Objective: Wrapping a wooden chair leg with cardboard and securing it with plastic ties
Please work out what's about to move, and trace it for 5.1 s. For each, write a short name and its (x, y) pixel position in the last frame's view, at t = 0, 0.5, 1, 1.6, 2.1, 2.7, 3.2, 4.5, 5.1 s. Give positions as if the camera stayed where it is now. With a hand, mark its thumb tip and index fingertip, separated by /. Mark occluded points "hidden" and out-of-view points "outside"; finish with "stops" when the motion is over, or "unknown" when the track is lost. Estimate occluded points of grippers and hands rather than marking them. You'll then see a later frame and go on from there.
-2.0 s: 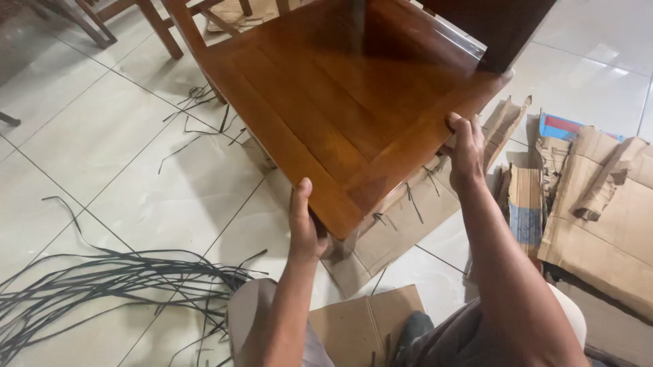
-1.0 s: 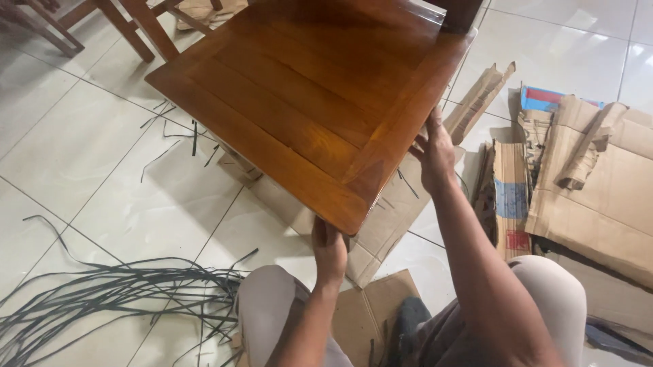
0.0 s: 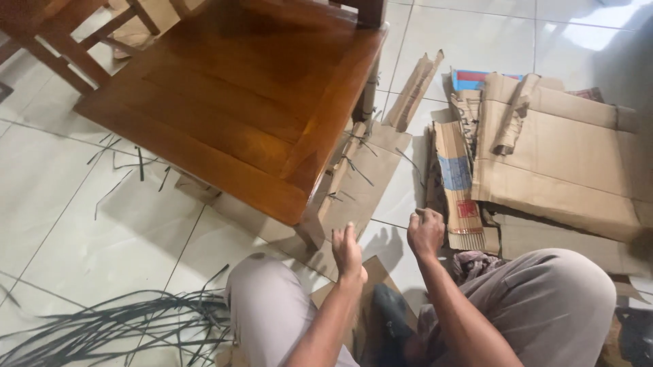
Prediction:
folded brown cardboard sleeve: hidden hidden (445, 171) (384, 206) (358, 222) (304, 228) (313, 227) (314, 237) (316, 244)
corrugated cardboard strip with printed side: (457, 186) (458, 185) (468, 185) (443, 175) stops
left hand: (349, 222)/(344, 226) (395, 229)/(392, 223) (397, 229)/(399, 224) (391, 217)/(371, 195) (343, 242)/(349, 236) (289, 239)/(285, 227) (323, 213)/(281, 201) (323, 217)/(300, 210) (325, 228)/(304, 214)
right hand: (414, 215)/(416, 212) (441, 227)/(442, 217) (458, 211)/(471, 202) (396, 249)/(399, 240) (367, 244)/(366, 222) (296, 239)/(315, 210) (310, 226)/(308, 200) (300, 237)/(306, 225) (299, 238)/(304, 229)

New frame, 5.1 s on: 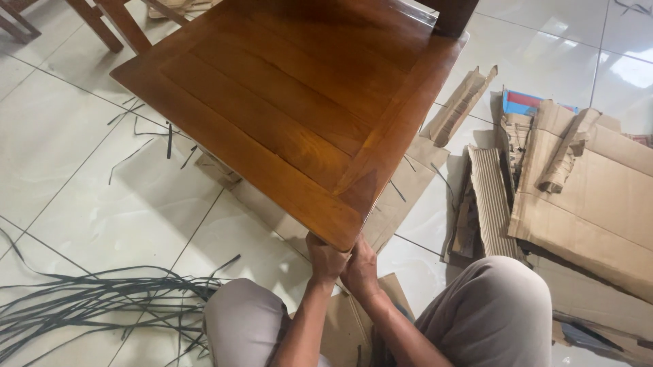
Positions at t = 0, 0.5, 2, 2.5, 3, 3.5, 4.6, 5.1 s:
folded brown cardboard sleeve: (342, 255) (343, 252) (341, 249) (321, 231) stops
left hand: (361, 243)/(341, 225) (360, 242)/(341, 225) (359, 246)/(315, 209) (302, 252)/(292, 227) (287, 284)/(282, 277) (261, 318)/(257, 317) outside outside
right hand: (336, 251)/(343, 243) (336, 253)/(348, 239) (342, 271)/(370, 251) (343, 290)/(350, 290) (319, 308)/(322, 307) (284, 332)/(289, 325) (243, 366)/(247, 355) outside/(245, 349)

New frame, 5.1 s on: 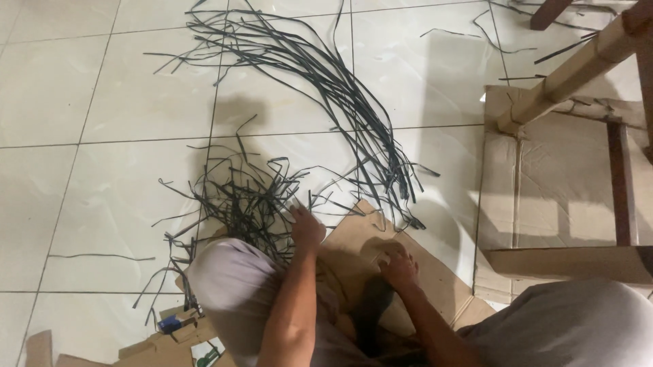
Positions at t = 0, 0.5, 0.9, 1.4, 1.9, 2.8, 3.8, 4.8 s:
black plastic tie: hidden (290, 212) (303, 180) (349, 209) (369, 218) (418, 233) (446, 256) (450, 255)
left hand: (320, 225)/(301, 208) (308, 217)/(305, 217) (303, 186)/(306, 186) (335, 195)/(338, 196) (349, 199)/(354, 199) (370, 213)/(373, 211) (431, 266)/(431, 251) (426, 249)/(425, 249)
right hand: (377, 261)/(384, 250) (380, 259)/(385, 251) (382, 259)/(385, 252) (382, 239)/(383, 219) (376, 237)/(377, 248) (460, 248)/(453, 248) (501, 245)/(476, 239) (486, 267)/(480, 272)

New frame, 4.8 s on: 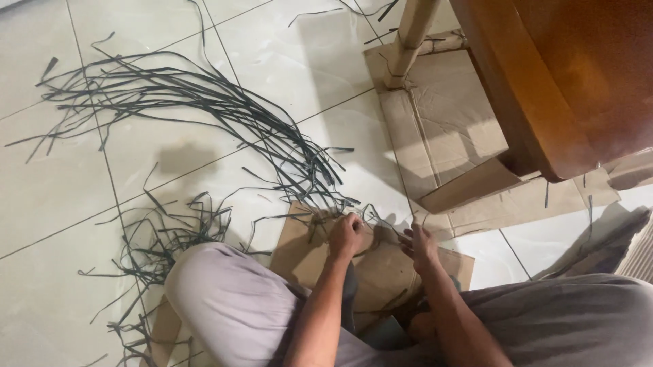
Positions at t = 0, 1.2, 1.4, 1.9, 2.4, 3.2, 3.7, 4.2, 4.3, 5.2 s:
folded brown cardboard sleeve: (469, 187) (469, 187) (469, 187) (469, 187) (469, 187) (482, 176) (487, 177) (490, 180) (487, 179) (476, 194)
black plastic tie: (383, 222) (358, 212) (359, 211) (395, 206) (469, 207) (524, 195) (567, 198) (536, 198) (525, 196) (490, 177)
left hand: (360, 226)/(360, 226) (331, 181)/(333, 186) (334, 180)/(334, 184) (395, 199)/(389, 201) (474, 203)/(457, 171) (547, 188)/(524, 148) (546, 190)/(539, 158) (542, 191)/(528, 166) (532, 193)/(522, 168) (494, 192)/(505, 152)
right hand: (415, 221)/(414, 226) (384, 241)/(385, 245) (385, 248)/(386, 243) (403, 211)/(396, 217) (492, 213)/(495, 208) (494, 193)/(511, 182) (601, 213)/(597, 199) (550, 179)/(536, 180) (534, 187)/(529, 184) (497, 187)/(509, 174)

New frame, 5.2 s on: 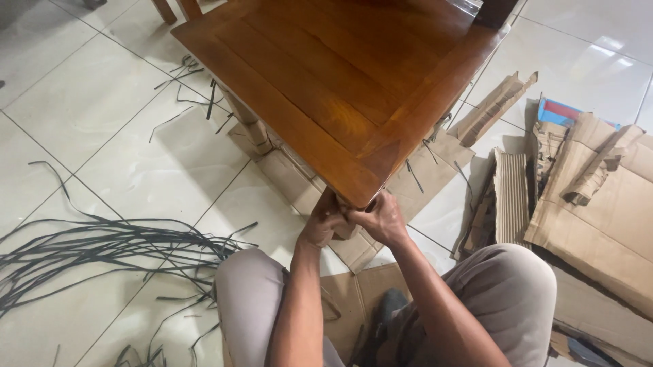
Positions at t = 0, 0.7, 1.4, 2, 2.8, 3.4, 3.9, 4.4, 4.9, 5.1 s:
black plastic tie: (342, 209) (321, 196) (336, 218) (344, 217) (356, 219) (355, 228) (359, 222) (352, 226) stops
left hand: (352, 219)/(344, 183) (327, 187)/(337, 187) (344, 221)/(347, 219) (352, 218)/(355, 220) (354, 218)/(356, 222) (359, 227)/(358, 231) (359, 230)/(361, 228) (360, 231)/(360, 235) (350, 229)/(352, 226) (352, 229)/(354, 228)
right hand: (348, 216)/(353, 200) (348, 217)/(356, 207) (350, 217)/(357, 211) (346, 215)/(365, 194) (362, 225)/(362, 223) (358, 250)/(358, 245) (363, 224)/(364, 224) (351, 223)/(355, 228) (360, 230)/(360, 231) (362, 230)/(359, 227)

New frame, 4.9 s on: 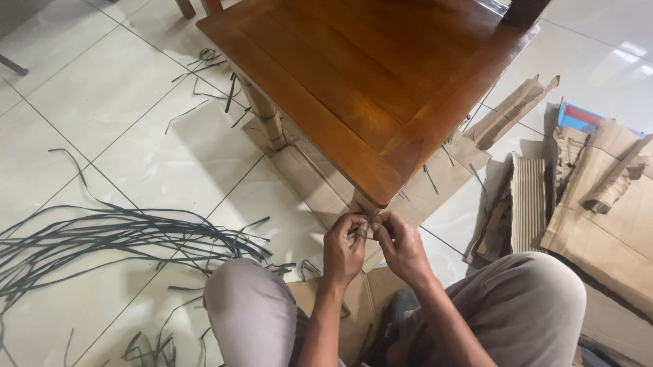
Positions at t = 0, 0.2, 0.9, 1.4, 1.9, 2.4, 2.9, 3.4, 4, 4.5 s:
black plastic tie: (369, 223) (370, 223) (367, 219) (372, 217) (371, 218) (370, 219) (373, 211) (379, 208) stops
left hand: (365, 224)/(367, 222) (367, 225)/(369, 224) (348, 214)/(355, 210) (366, 221)/(368, 219) (370, 227)/(371, 219) (361, 221)/(361, 221) (358, 223)/(361, 224) (372, 224)/(376, 223) (360, 208)/(365, 216) (356, 210)/(360, 215)
right hand: (374, 226)/(374, 227) (377, 226)/(374, 223) (377, 224)/(376, 223) (376, 224)/(379, 220) (375, 226)/(372, 222) (384, 226)/(383, 223) (392, 206)/(395, 206) (389, 208)/(392, 207) (391, 224)/(384, 217) (390, 209)/(385, 211)

